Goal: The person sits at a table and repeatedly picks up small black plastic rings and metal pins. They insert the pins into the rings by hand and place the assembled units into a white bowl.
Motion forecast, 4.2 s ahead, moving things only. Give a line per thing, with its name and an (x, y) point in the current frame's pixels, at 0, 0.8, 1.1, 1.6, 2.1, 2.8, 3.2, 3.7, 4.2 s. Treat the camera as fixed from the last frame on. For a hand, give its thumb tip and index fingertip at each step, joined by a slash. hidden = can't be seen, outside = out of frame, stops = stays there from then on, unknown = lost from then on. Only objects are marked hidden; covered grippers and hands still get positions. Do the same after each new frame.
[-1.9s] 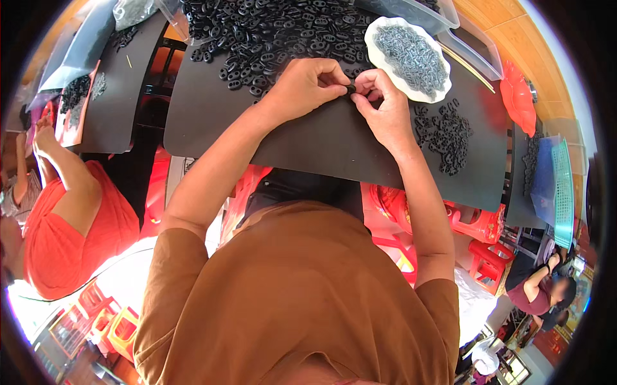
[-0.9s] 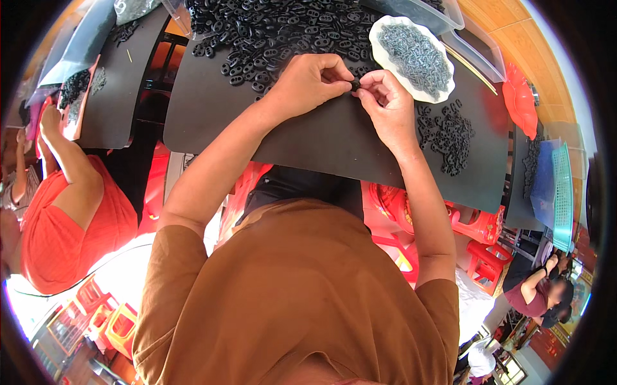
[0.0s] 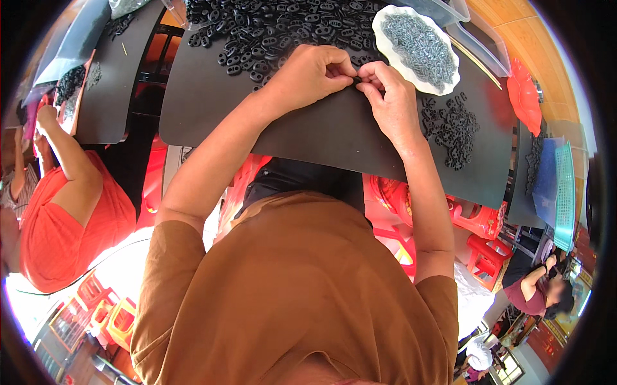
black oval plastic ring: (357, 79) (353, 57) (351, 51) (357, 55) (360, 57) (360, 58) (362, 65) (361, 70) (359, 83)
small black plastic insert: hidden (347, 80) (341, 73) (361, 67) (362, 67) (364, 68) (364, 70) hidden hidden
left hand: (347, 79)/(349, 75) (347, 61)/(344, 56) (346, 56)/(344, 50) (350, 59)/(351, 48) (352, 63)/(354, 55) (353, 60)/(354, 53) (354, 69)/(356, 63) (352, 73)/(355, 69) (350, 81)/(352, 78)
right hand: (358, 86)/(363, 72) (355, 82)/(366, 76) (341, 81)/(356, 76) (362, 71)/(364, 67) (362, 72)/(366, 69) (363, 74)/(367, 71) (362, 75)/(369, 70) (357, 77)/(365, 69) (357, 89)/(366, 81)

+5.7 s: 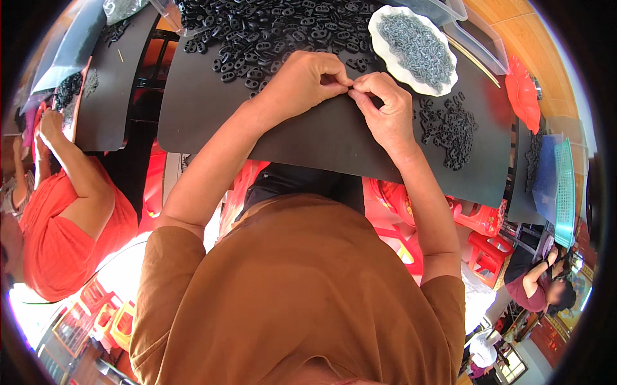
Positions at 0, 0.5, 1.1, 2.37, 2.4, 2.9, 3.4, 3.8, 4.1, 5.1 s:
black oval plastic ring: (350, 88) (350, 85) (353, 80) (352, 85) (352, 86) (351, 86) (354, 86) (354, 82) (355, 75) (352, 80)
right hand: (353, 92)/(360, 89) (351, 90)/(359, 85) (354, 85)/(360, 81) (352, 91)/(358, 83) (352, 91)/(357, 83) (351, 92)/(356, 78) (355, 90)/(358, 79) (351, 90)/(359, 76) (351, 89)/(361, 83) (352, 88)/(358, 85)

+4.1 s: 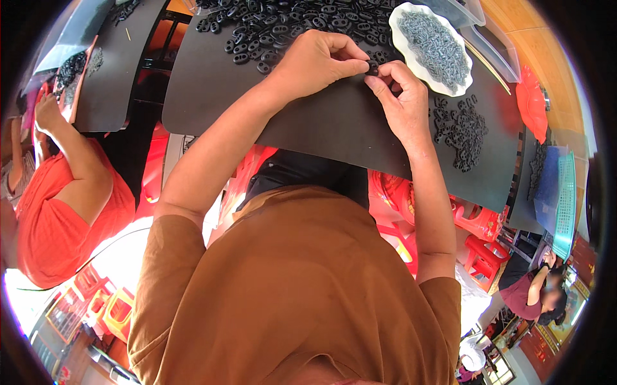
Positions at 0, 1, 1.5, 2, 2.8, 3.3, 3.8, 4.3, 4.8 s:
black oval plastic ring: (372, 67) (368, 72) (368, 78) (366, 78) (367, 82) (368, 76) hidden hidden hidden
left hand: (361, 66)/(361, 62) (356, 72)/(360, 68) (357, 75)/(359, 69) (357, 78)/(361, 73) (360, 80)/(359, 76) (362, 74)/(361, 69) (355, 71)/(363, 60) (368, 64)/(366, 56) (370, 57)/(370, 52)
right hand: (367, 81)/(377, 76) (368, 80)/(374, 77) (368, 84)/(373, 77) (370, 83)/(374, 76) (370, 85)/(375, 83) (373, 80)/(380, 83) outside (422, 55)/(421, 50) (423, 54)/(422, 53)

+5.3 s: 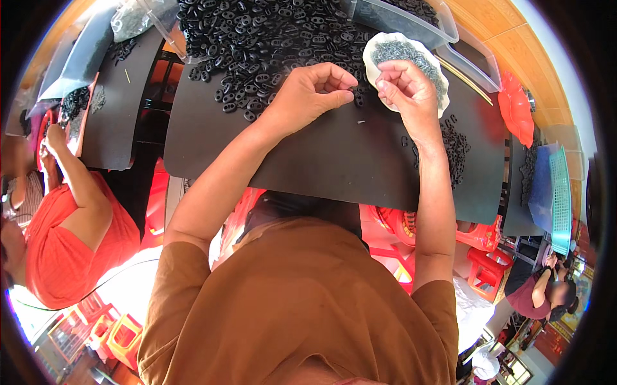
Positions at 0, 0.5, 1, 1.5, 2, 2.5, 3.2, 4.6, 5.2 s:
small metal pin: (377, 83) (370, 88) (359, 94) (357, 95) (362, 92) (368, 87) (361, 91) hidden hidden
right hand: (380, 82)/(381, 76) (373, 88)/(373, 83) (363, 95)/(362, 92) (360, 96)/(361, 93) (364, 94)/(365, 91) (369, 87)/(369, 82) (364, 92)/(368, 88) (360, 92)/(367, 94) (360, 89)/(363, 87)

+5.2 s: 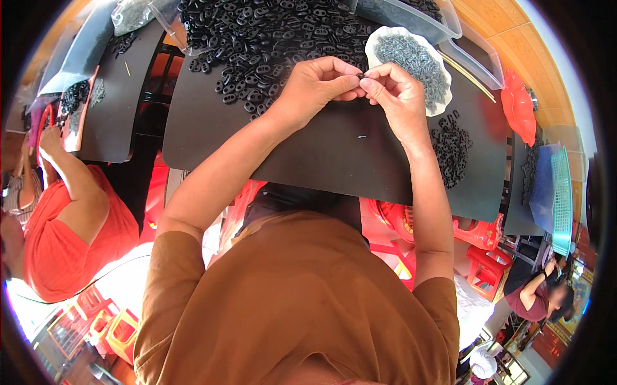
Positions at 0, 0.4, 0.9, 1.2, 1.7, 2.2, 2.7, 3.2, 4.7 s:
small black plastic insert: (361, 76) (363, 82) (363, 78) (392, 65) (383, 73) (366, 78) (362, 80) (357, 83) hidden
black oval plastic ring: (361, 94) (361, 94) (361, 94) (361, 94) (349, 86) (358, 69) (359, 69) (355, 74) (353, 80)
left hand: (355, 79)/(359, 76) (360, 83)/(359, 79) (356, 74)/(359, 75) (362, 80)/(355, 71) (347, 88)/(354, 77) (348, 71)/(355, 60) (348, 70)/(356, 60) (349, 76)/(353, 67) (344, 82)/(347, 75)
right hand: (361, 80)/(365, 79) (359, 88)/(362, 85) (364, 81)/(365, 76) (397, 70)/(398, 65) (390, 74)/(388, 68) (374, 81)/(372, 72) (367, 84)/(366, 76) (360, 85)/(364, 75) (353, 86)/(360, 82)

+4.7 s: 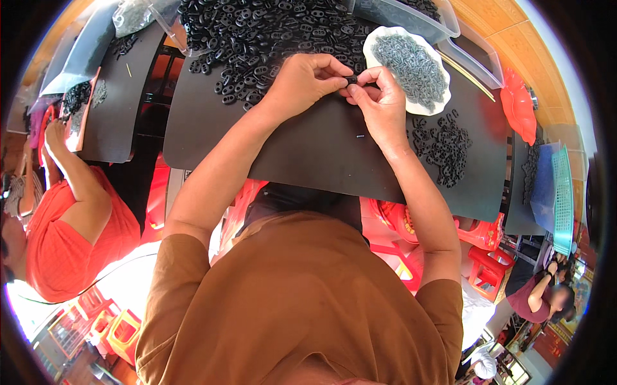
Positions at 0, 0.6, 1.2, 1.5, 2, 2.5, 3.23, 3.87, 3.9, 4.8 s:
left hand: (342, 82)/(346, 76) (340, 87)/(345, 82) (343, 88)/(345, 83) (344, 87)/(345, 83) (346, 74)/(346, 67) (362, 136)/(357, 125) (361, 112)/(361, 107) (356, 93)/(360, 88) (355, 91)/(358, 86) (365, 87)/(367, 78)
right hand: (351, 86)/(358, 82) (351, 94)/(355, 87) (353, 93)/(356, 88) (352, 93)/(358, 92) (388, 49)/(388, 45) (403, 65)/(404, 56) (400, 74)/(405, 77) (397, 73)/(397, 70) (396, 74)/(396, 71) (401, 64)/(400, 66)

